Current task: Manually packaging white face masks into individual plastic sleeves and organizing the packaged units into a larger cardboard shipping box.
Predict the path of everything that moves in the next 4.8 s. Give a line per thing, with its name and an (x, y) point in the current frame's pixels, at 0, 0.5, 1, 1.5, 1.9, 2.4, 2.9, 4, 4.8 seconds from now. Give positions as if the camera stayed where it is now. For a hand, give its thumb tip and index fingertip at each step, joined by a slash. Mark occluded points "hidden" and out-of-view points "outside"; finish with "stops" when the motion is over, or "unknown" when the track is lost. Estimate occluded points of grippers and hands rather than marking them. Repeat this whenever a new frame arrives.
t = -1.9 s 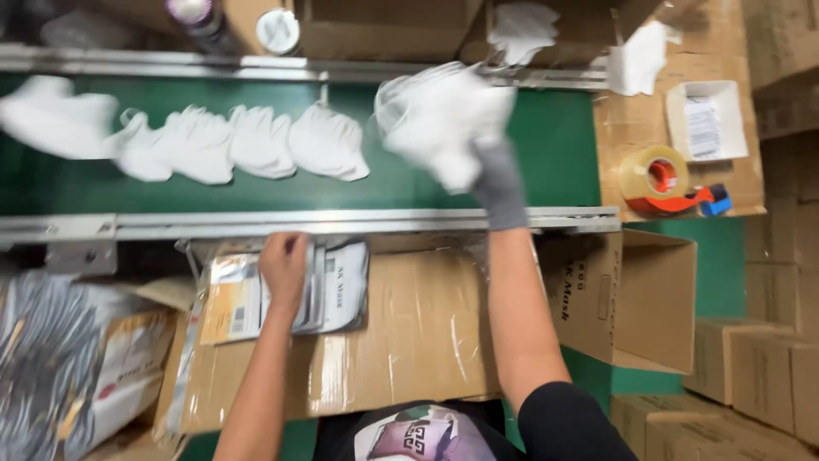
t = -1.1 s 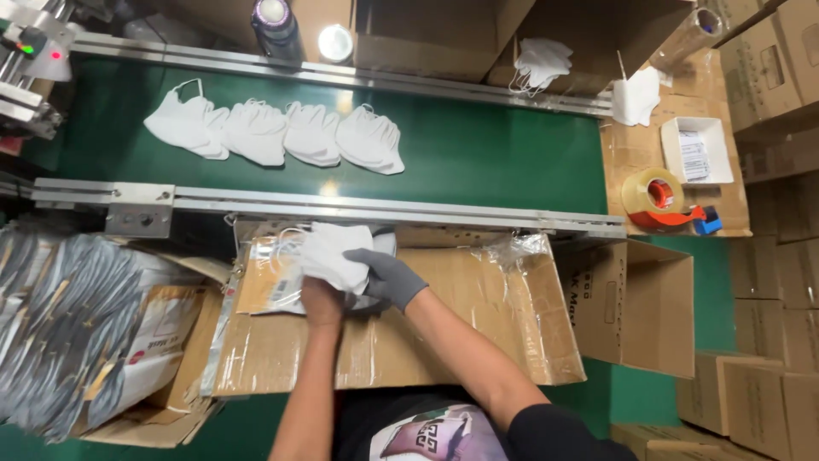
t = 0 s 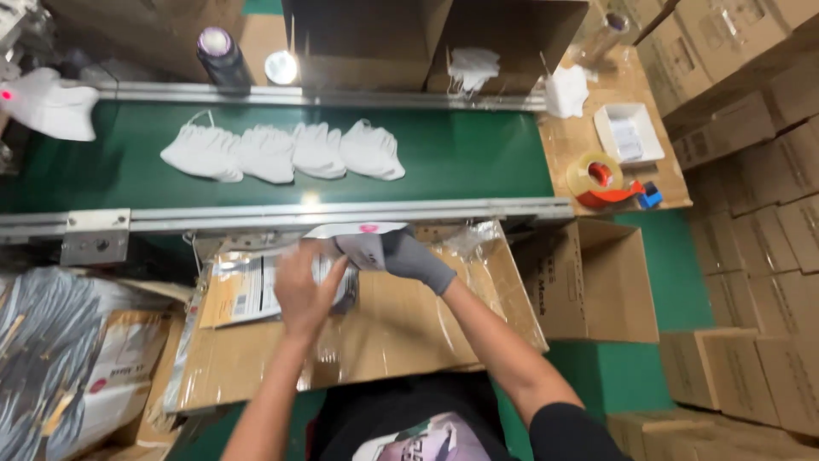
white and orange AK Mask sleeve: (354, 243) (354, 265) (363, 260) (335, 231) (411, 247) stops
stack of white face masks: (294, 151) (294, 151) (294, 151) (294, 151) (356, 156) (378, 155) (307, 173) (309, 183) (329, 223)
white and orange AK Mask sleeve: (250, 289) (250, 289) (250, 289) (250, 289) (250, 289) (250, 289) (250, 289) (250, 289) (256, 306)
left hand: (347, 247)/(343, 243) (346, 221)/(341, 225) (353, 209)/(346, 218) (319, 195)/(315, 201) (357, 207)/(346, 197) (409, 200)/(401, 190) (275, 169)/(262, 166) (311, 192)/(279, 173) (297, 292)/(297, 291)
right hand: (365, 246)/(357, 231) (354, 237)/(359, 241) (365, 250)/(364, 250) (372, 265)/(376, 273) (381, 159)/(412, 159) (382, 158)/(395, 149) (321, 175)/(339, 159) (320, 200)/(322, 172) (336, 219)/(340, 201)

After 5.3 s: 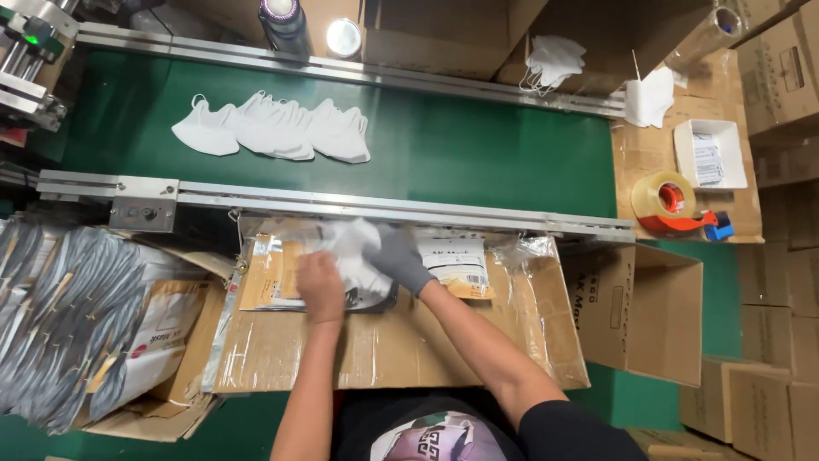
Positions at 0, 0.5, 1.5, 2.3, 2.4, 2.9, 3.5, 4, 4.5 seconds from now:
stack of white face masks: (354, 256) (375, 265) hidden hidden hidden hidden hidden hidden hidden
white and orange AK Mask sleeve: (292, 271) (347, 204) (390, 223) (391, 263) (377, 254) (456, 299) stops
stack of white face masks: (275, 129) (275, 129) (275, 129) (275, 129) (275, 129) (275, 129) (428, 116) (408, 112) (445, 112)
left hand: (329, 258)/(327, 256) (368, 227)/(359, 215) (380, 254)/(376, 256) (386, 210)/(380, 215) (367, 197)/(361, 203) (354, 214)/(351, 211) (380, 140)/(374, 139) (325, 136)/(320, 134) (236, 122)/(203, 114)
right hand: (361, 252)/(368, 241) (382, 231)/(374, 213) (399, 236)/(400, 222) (396, 247)/(402, 242) (408, 266)/(409, 263) (449, 187)/(468, 191) (421, 132)/(433, 118) (413, 132)/(413, 123) (456, 133)/(458, 124)

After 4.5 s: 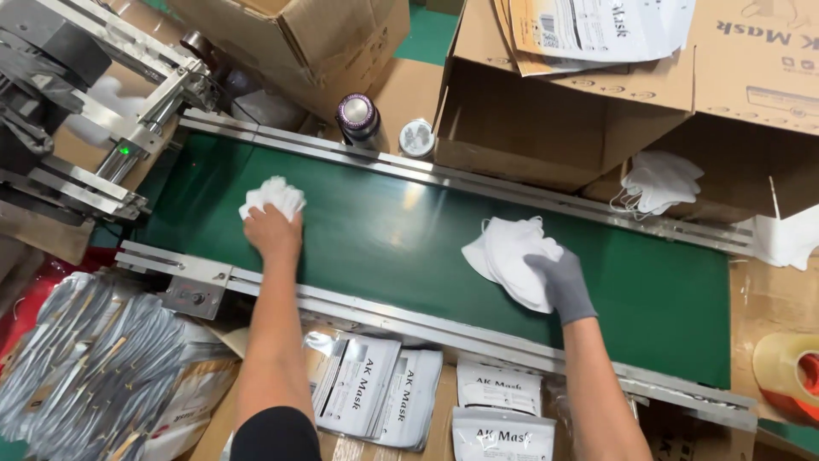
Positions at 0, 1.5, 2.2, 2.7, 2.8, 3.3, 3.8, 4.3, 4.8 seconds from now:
stack of white face masks: (514, 259) (411, 287) (473, 273) (423, 356) (428, 362) (428, 381) (390, 412) outside hidden
white and orange AK Mask sleeve: (343, 382) (343, 382) (343, 382) (329, 370) (334, 365) (332, 372) (325, 399) (368, 413) (402, 379)
left hand: (309, 215)/(281, 206) (405, 282)/(395, 265) (388, 322)/(381, 310) (371, 360)/(371, 356) (371, 359)/(371, 353) (375, 362)/(371, 356) (375, 365)/(371, 364) (424, 388)/(420, 386) (398, 380)/(424, 355)
right hand: (527, 257)/(530, 243) (437, 277)/(423, 262) (481, 259)/(476, 231) (434, 326)/(439, 304) (437, 330)/(441, 308) (441, 337)/(443, 315) (409, 360)/(419, 352) (415, 384)/(422, 365) (430, 358)/(431, 333)

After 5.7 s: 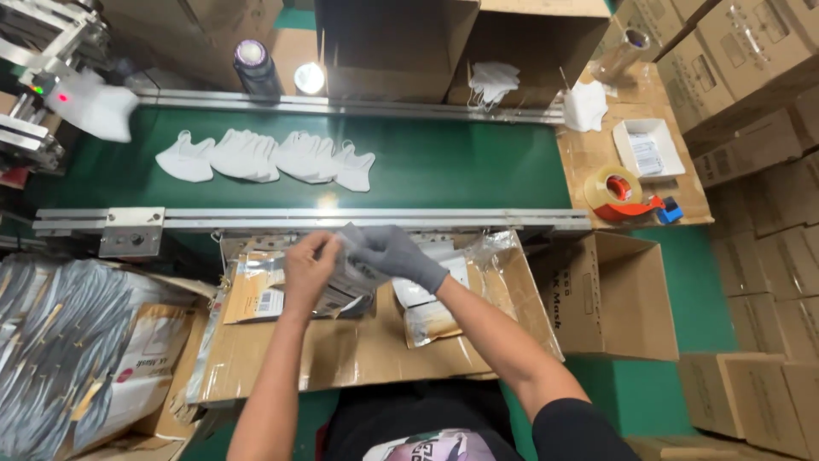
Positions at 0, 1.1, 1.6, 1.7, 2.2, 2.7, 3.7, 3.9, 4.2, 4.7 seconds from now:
white and orange AK Mask sleeve: (348, 271) (433, 266) (422, 265) stops
stack of white face masks: (271, 158) (271, 158) (271, 158) (271, 158) (271, 158) (398, 87) (369, 81) (377, 110) (364, 114) (304, 94)
left hand: (332, 240)/(332, 240) (368, 254)/(367, 249) unknown
right hand: (353, 253)/(362, 245) (447, 259)/(458, 244) (415, 221)/(421, 212) (412, 211)/(417, 203) (404, 173)/(425, 177) (392, 167)/(397, 157) (390, 175)/(389, 163) (396, 192)/(403, 178) (393, 196)/(396, 183) (335, 159)/(342, 145)

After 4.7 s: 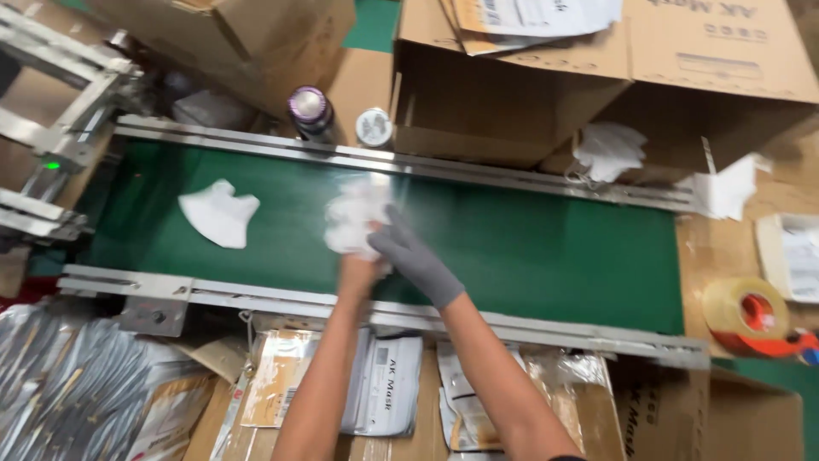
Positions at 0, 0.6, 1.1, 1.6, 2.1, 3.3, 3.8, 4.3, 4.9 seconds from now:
stack of white face masks: (358, 220) (390, 273) (388, 295) (415, 341) (408, 432) (421, 366) (372, 385) outside hidden
white and orange AK Mask sleeve: (294, 380) (294, 380) (294, 380) (294, 380) (294, 380) (300, 360) (311, 365) (398, 323) (430, 387)
left hand: (375, 247)/(358, 226) (382, 273)/(356, 244) (398, 296)/(383, 259) (358, 323)/(351, 311) (379, 335)/(379, 322) (354, 352)/(350, 346) (358, 366)/(354, 355) (421, 368)/(413, 362) (424, 401)/(411, 382)
right hand: (390, 239)/(401, 210) (392, 284)/(400, 251) (394, 288)/(397, 246) (418, 317)/(419, 287) (449, 332)/(458, 324) (439, 316)/(439, 296) (388, 346)/(380, 339) (432, 356)/(429, 342) (430, 369)/(435, 344)

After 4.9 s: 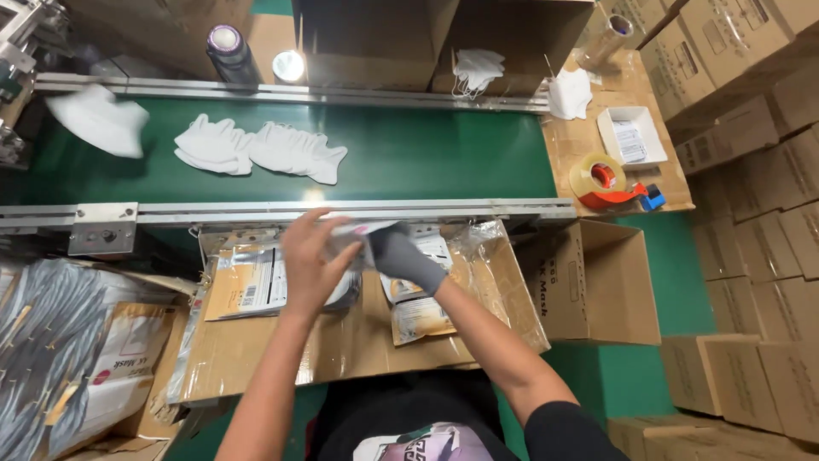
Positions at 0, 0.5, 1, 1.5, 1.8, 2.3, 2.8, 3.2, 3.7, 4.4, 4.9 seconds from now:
white and orange AK Mask sleeve: (358, 237) (356, 261) (362, 251) (425, 271) (417, 262) stops
stack of white face masks: (262, 150) (262, 150) (262, 150) (262, 150) (262, 150) (356, 120) (355, 117) (326, 95) (400, 156) (398, 172) (394, 160)
left hand: (355, 245)/(341, 234) (343, 228)/(338, 232) (312, 218)/(316, 228) (327, 227)/(325, 227) (312, 181)/(310, 176) (326, 153)/(305, 133) (293, 152)/(271, 138) (341, 161)/(334, 162) (340, 195)/(310, 167) (352, 205)/(321, 176) (269, 153)/(234, 140)
right hand: (364, 254)/(365, 234) (355, 244)/(360, 243) (401, 283)/(398, 276) (446, 243)/(462, 226) (404, 192)/(410, 192) (358, 146)/(368, 140) (369, 146)/(372, 136) (340, 139)/(340, 128) (397, 180)/(403, 166) (411, 190)/(416, 181) (414, 188)/(418, 178)

